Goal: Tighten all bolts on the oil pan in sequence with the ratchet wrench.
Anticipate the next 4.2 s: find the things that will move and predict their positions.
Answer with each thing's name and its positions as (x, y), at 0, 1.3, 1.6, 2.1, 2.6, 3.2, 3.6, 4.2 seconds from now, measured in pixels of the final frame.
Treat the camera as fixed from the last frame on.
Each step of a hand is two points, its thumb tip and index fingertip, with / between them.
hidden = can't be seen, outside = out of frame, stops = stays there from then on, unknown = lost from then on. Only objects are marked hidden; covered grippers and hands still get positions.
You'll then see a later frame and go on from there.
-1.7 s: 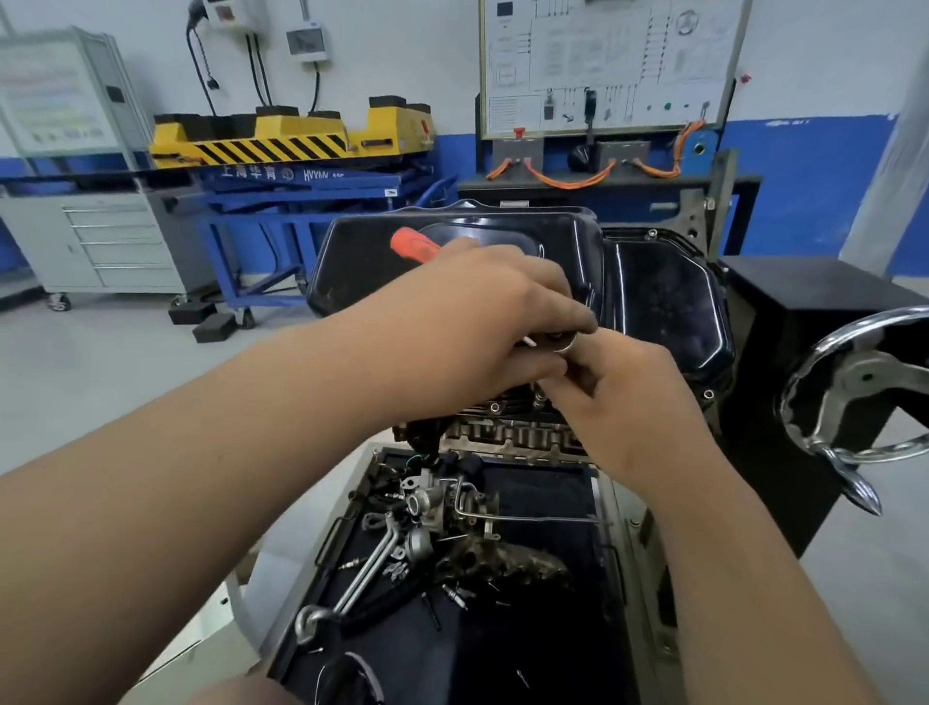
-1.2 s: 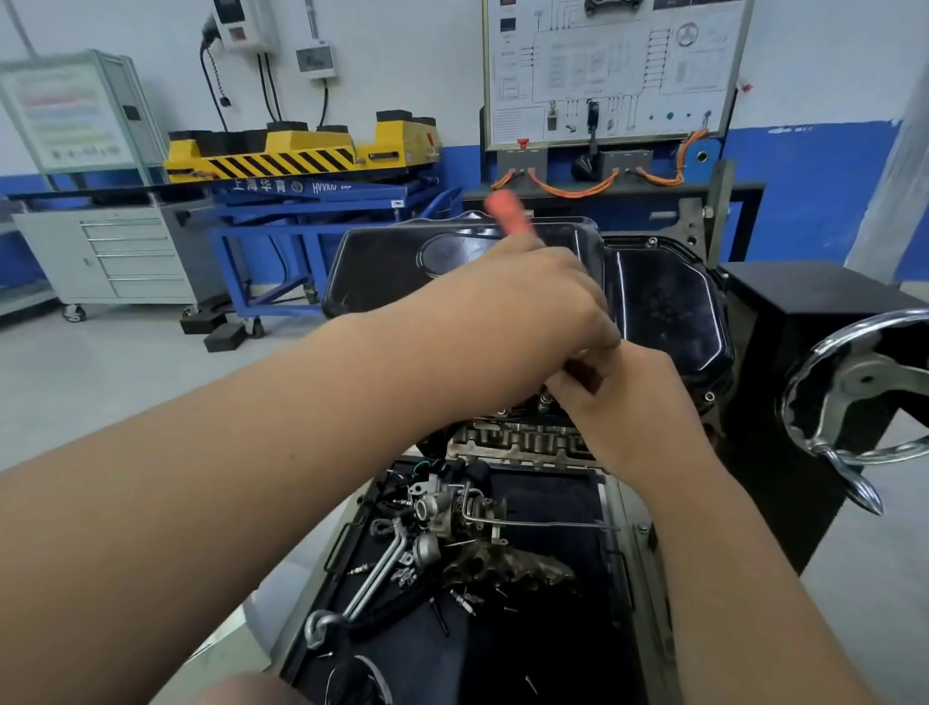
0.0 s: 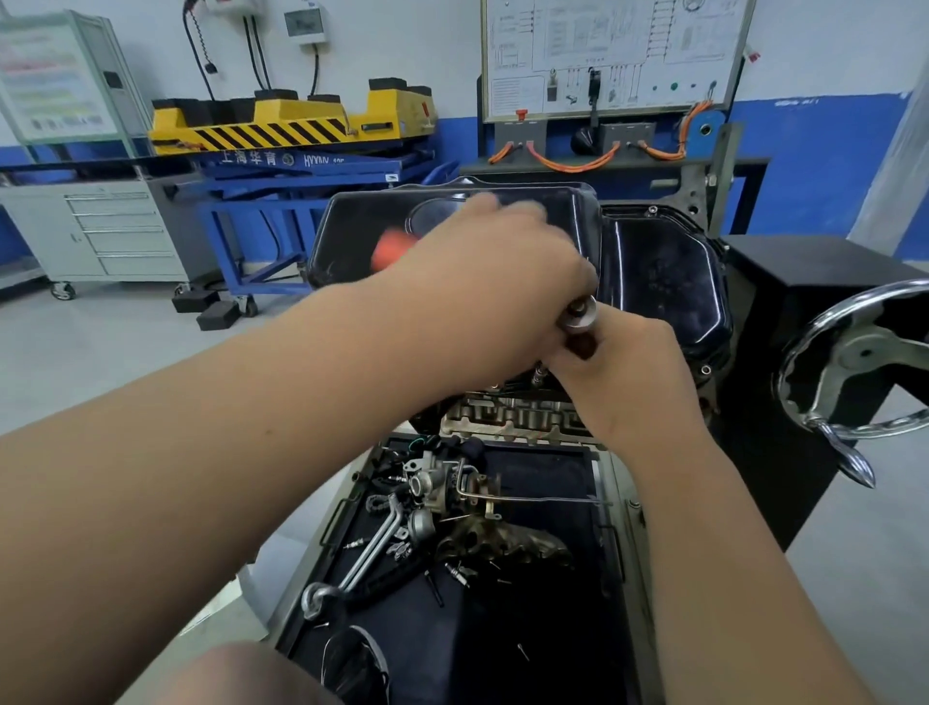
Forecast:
ratchet wrench with red handle: (472, 279) (547, 318) (573, 225) (551, 222) (446, 286) (535, 308) (532, 229) (536, 227)
left hand: (572, 316)/(570, 300) (570, 320)/(535, 311) (543, 295)/(600, 289) (526, 299)/(576, 294) (537, 314)/(532, 299) (548, 317)/(517, 300) (537, 297)/(559, 285) (546, 288)/(559, 271)
right hand: (545, 335)/(560, 356) (539, 344)/(557, 363) (528, 333)/(545, 350) (512, 336)/(537, 349) (514, 337)/(543, 356) (519, 336)/(536, 355) (529, 335)/(537, 356) (531, 334)/(541, 344)

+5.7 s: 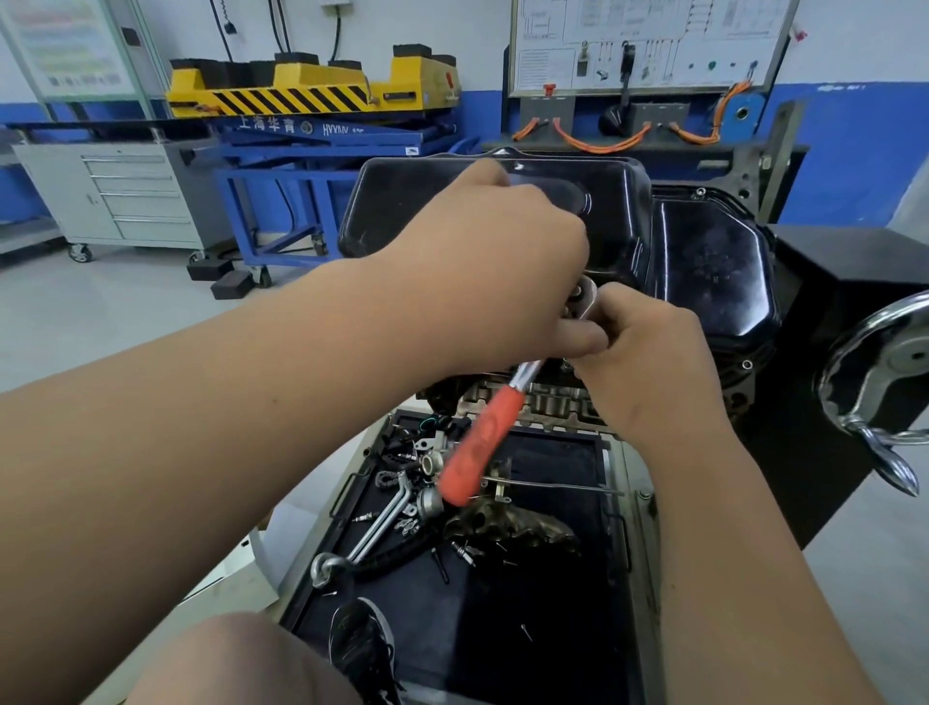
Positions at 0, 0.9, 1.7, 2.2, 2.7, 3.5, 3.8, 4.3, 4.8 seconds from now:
ratchet wrench with red handle: (514, 392) (546, 219) (571, 213) (507, 244) (567, 302) (538, 217) (576, 287) (575, 212) (525, 236)
left hand: (608, 319)/(524, 294) (566, 287)/(631, 275) (559, 294)/(611, 275) (562, 293)/(615, 258) (590, 328)/(565, 297) (548, 281)/(620, 242) (602, 311)/(542, 292) (582, 297)/(628, 270) (566, 296)/(617, 272)
right hand: (569, 335)/(583, 345) (552, 321)/(564, 329) (554, 330)/(565, 341) (552, 323)/(568, 337) (546, 335)/(563, 343) (553, 327)/(554, 319) (565, 320)/(584, 339) (559, 327)/(577, 355) (555, 323)/(569, 336)

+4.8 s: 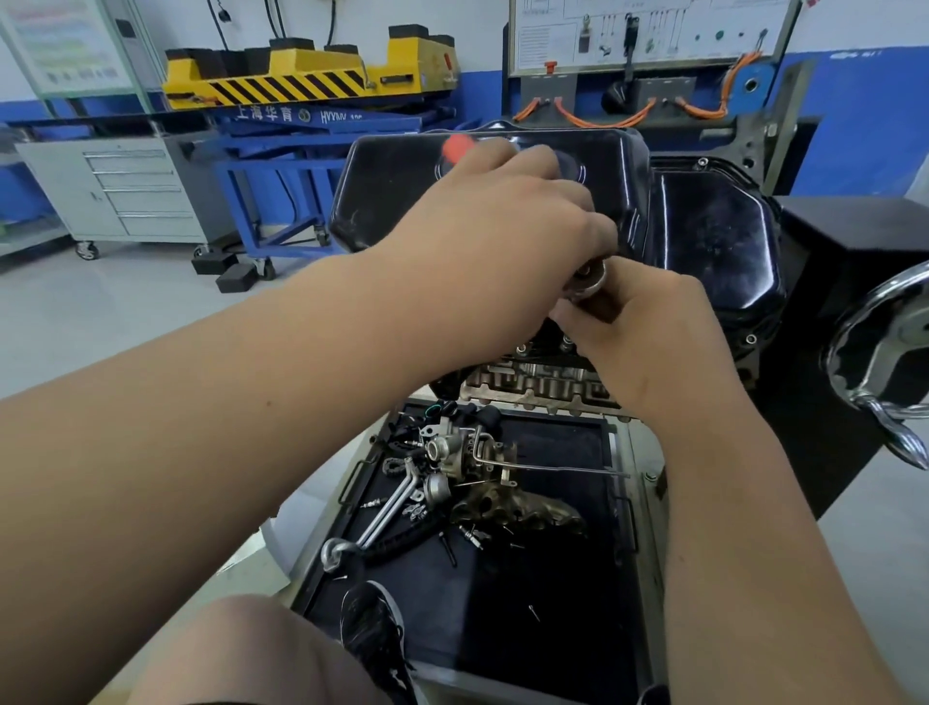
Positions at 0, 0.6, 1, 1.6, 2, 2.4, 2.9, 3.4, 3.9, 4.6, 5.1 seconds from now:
ratchet wrench with red handle: (517, 208) (491, 384) (487, 390) (469, 326) (564, 270) (561, 269) (426, 241) (448, 380) (426, 249) (465, 421) (470, 211)
left hand: (560, 269)/(612, 243) (584, 284)/(602, 281) (593, 272)/(567, 268) (572, 292)/(574, 255) (545, 273)/(586, 246) (545, 278)/(581, 251) (501, 286)/(561, 280) (547, 310)/(481, 287) (537, 326)/(519, 281) (558, 351)/(498, 318) (499, 298)/(544, 279)
right hand: (550, 299)/(564, 311) (579, 316)/(594, 331) (571, 305)/(579, 320) (538, 299)/(538, 304) (527, 287)/(532, 314) (528, 287)/(538, 316) (498, 317)/(503, 324) (511, 313)/(536, 330) (507, 324)/(536, 345) (520, 340)/(529, 346) (496, 332)/(511, 345)

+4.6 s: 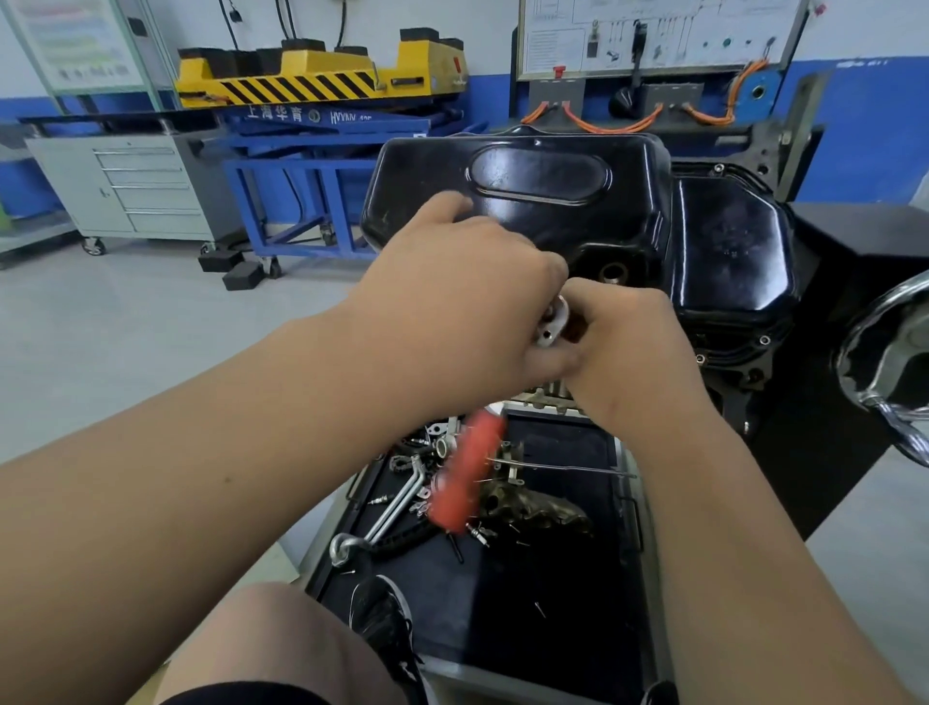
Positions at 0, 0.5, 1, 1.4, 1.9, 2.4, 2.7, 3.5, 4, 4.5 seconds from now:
ratchet wrench with red handle: (496, 411) (505, 211) (506, 206) (567, 413) (517, 418) (461, 281) (479, 413) (472, 249) (455, 256) (556, 417)
left hand: (591, 345)/(530, 313) (532, 295)/(574, 277) (528, 300)/(573, 284) (613, 338)/(512, 328) (599, 350)/(514, 326) (558, 326)/(560, 301) (568, 321)/(491, 332) (527, 306)/(579, 269) (520, 304)/(560, 293) (581, 321)/(494, 324)
right hand: (547, 335)/(559, 340) (524, 328)/(540, 340) (519, 323)/(542, 330) (570, 334)/(583, 345) (553, 337)/(569, 343) (545, 333)/(561, 348) (548, 345)/(567, 347) (528, 319)/(558, 334) (523, 330)/(528, 325) (541, 338)/(550, 348)

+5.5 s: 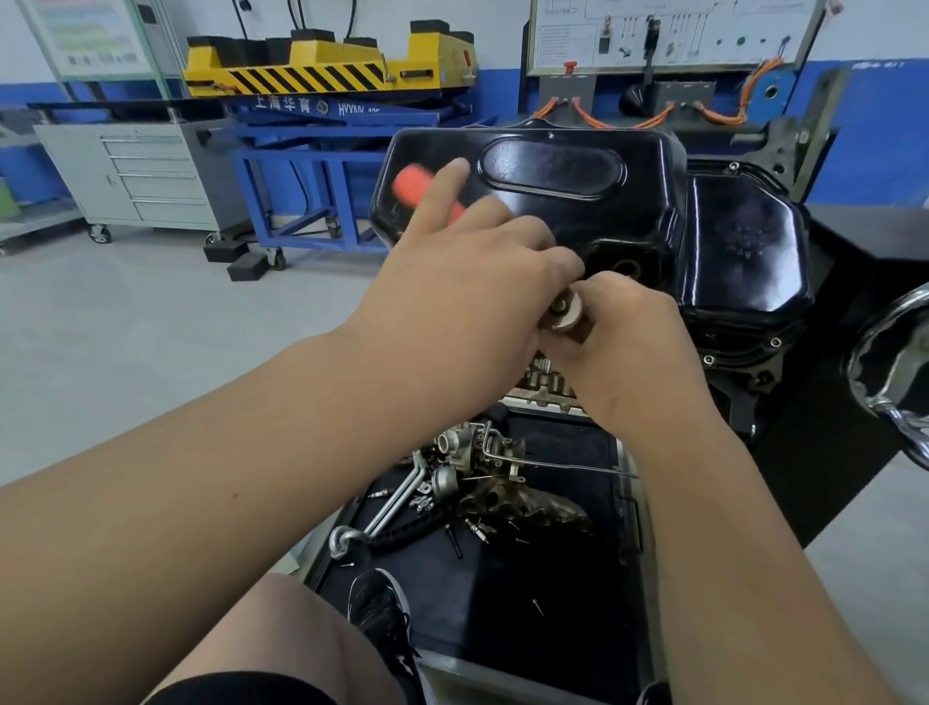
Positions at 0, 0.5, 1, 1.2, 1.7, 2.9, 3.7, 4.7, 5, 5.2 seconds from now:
ratchet wrench with red handle: (476, 240) (499, 223) (462, 268) (478, 238) (460, 263) (472, 243) (455, 369) (586, 335) (570, 368) (563, 387)
left hand: (533, 305)/(577, 264) (522, 302)/(591, 285) (542, 311)/(561, 293) (552, 317)/(571, 279) (514, 307)/(567, 289) (556, 320)/(584, 283) (588, 301)/(595, 281) (496, 261)/(562, 259) (540, 303)/(540, 286) (554, 314)/(570, 312)
right hand: (528, 318)/(556, 336) (530, 331)/(551, 343) (532, 330)/(555, 338) (536, 325)/(555, 330) (531, 326)/(555, 346) (551, 322)/(567, 337) (554, 320)/(564, 338) (528, 279)/(561, 266) (513, 287)/(575, 292) (533, 288)/(553, 268)

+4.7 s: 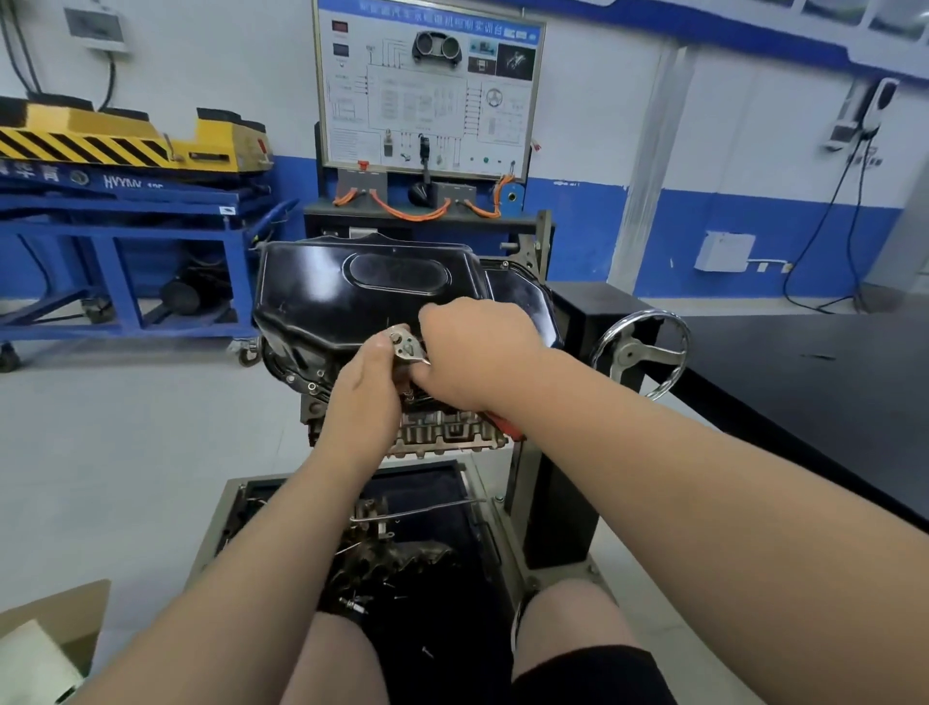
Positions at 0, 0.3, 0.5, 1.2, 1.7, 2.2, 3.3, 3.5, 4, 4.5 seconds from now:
ratchet wrench with red handle: (453, 384) (444, 408) (442, 421) (472, 310) (461, 406) (421, 424) (423, 427) (475, 332) (446, 304) (410, 433)
left hand: (386, 343)/(428, 337) (412, 367)/(410, 355) (425, 373)/(434, 370) (434, 357)/(444, 355) (410, 359)/(436, 343) (417, 361)/(444, 339) (408, 371)/(435, 347) (420, 369)/(431, 354) (420, 368)/(429, 354) (402, 376)/(435, 334)
right hand: (409, 353)/(429, 342) (401, 359)/(445, 358) (415, 358)/(427, 344) (429, 336)/(440, 338) (406, 337)/(440, 344) (403, 356)/(440, 361) (405, 353)/(429, 355) (419, 348)/(419, 344) (417, 353)/(421, 355) (398, 369)/(425, 372)

